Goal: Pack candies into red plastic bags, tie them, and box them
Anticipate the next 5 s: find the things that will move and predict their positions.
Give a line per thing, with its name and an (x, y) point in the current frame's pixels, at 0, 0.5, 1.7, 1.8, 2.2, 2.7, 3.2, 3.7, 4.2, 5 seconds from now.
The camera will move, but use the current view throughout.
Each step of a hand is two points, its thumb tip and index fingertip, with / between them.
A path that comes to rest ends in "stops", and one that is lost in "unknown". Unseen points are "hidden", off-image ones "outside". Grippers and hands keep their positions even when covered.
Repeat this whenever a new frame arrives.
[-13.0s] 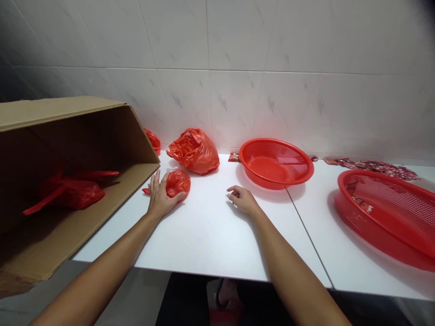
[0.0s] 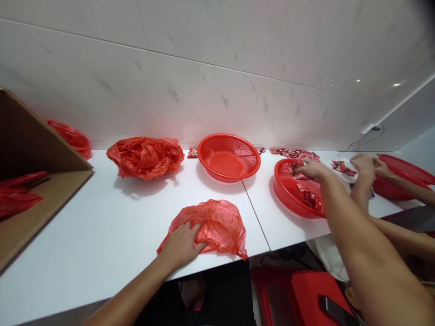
small red plastic bag: (209, 228) (199, 243) (193, 231) (196, 238) (196, 254) (196, 246) (206, 252) (196, 259) (198, 241) (181, 232)
handful of wrapped candies: (298, 168) (212, 223) (190, 226) (185, 234) (183, 259) (199, 246) hidden hidden hidden hidden
left hand: (206, 240)/(202, 221) (188, 271)/(203, 225) (152, 218)/(150, 215) (148, 211)/(145, 209) (183, 210)/(183, 213) (191, 212)/(194, 214) (206, 238)/(215, 204) (205, 215)/(209, 229) (169, 211)/(161, 219) (167, 236)/(166, 230)
right hand: (294, 165)/(297, 165) (210, 231)/(207, 226) (238, 206)/(241, 213) (243, 203)/(243, 205) (185, 239)/(195, 197) (197, 205)/(195, 223) (207, 233)/(204, 240) (214, 227)/(200, 227) (238, 227)/(237, 234) (186, 252)/(190, 212)

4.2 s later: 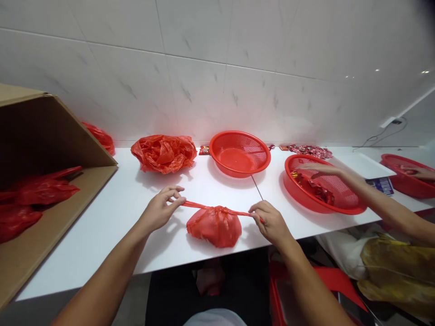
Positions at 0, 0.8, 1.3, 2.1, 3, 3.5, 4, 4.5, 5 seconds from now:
small red plastic bag: (215, 226) (196, 220) (22, 189) (57, 187) stops
small red plastic bag: hidden hidden hidden (148, 127) (227, 206) (235, 208) (237, 218) (236, 212) (227, 213)
left hand: (188, 198)/(181, 206) (187, 222)/(185, 216) (99, 178)/(97, 176) (139, 112)/(136, 115) (220, 210)/(225, 195) (215, 204)/(214, 206) (215, 217)/(215, 218) (220, 214)/(204, 209) (206, 200)/(210, 198)
right hand: (251, 214)/(250, 221) (205, 234)/(206, 200) (236, 213)/(233, 209) (235, 210)/(233, 212) (231, 212)/(223, 220) (246, 215)/(232, 215) (263, 226)/(251, 223) (262, 217)/(254, 223) (266, 232)/(253, 240)

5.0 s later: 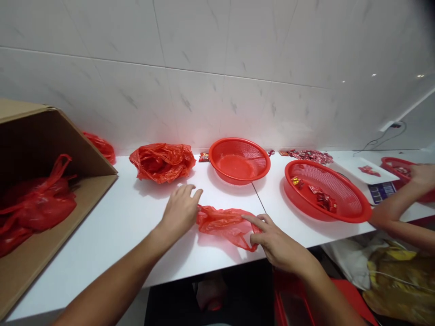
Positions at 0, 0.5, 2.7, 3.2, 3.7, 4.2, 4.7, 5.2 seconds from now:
small red plastic bag: (228, 225) (223, 227) (222, 230) (224, 232) (235, 241) (230, 242) (224, 242) (221, 243)
handful of wrapped candies: hidden hidden (305, 182) (309, 176) (314, 169) (226, 241) (211, 239) (216, 239)
left hand: (205, 211)/(210, 209) (222, 243)/(219, 220) (215, 259)/(218, 214) (215, 260)/(218, 216) (217, 255)/(224, 228) (197, 230)/(196, 222) (198, 225)/(197, 219) (188, 223)/(189, 219)
right hand: (268, 244)/(255, 253) (272, 238)/(257, 240) (305, 188)/(305, 185) unknown

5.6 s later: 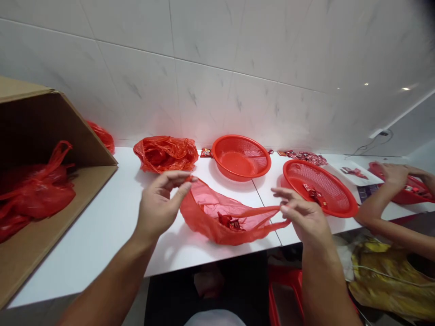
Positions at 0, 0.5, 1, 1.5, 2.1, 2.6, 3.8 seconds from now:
small red plastic bag: (224, 218) (214, 229) (213, 239) (217, 235) (202, 249) (204, 245) (201, 223)
left hand: (191, 185)/(187, 178) (225, 206)/(234, 200) (210, 208)/(211, 214) (221, 222)/(226, 206) (211, 215)/(219, 209) (214, 208)/(213, 217) (207, 227)/(203, 206)
right hand: (279, 210)/(285, 222) (205, 230)/(199, 206) (219, 197)/(219, 213) (227, 216)/(220, 214) (219, 229)/(206, 226) (224, 225)/(215, 230) (216, 223)/(211, 223)

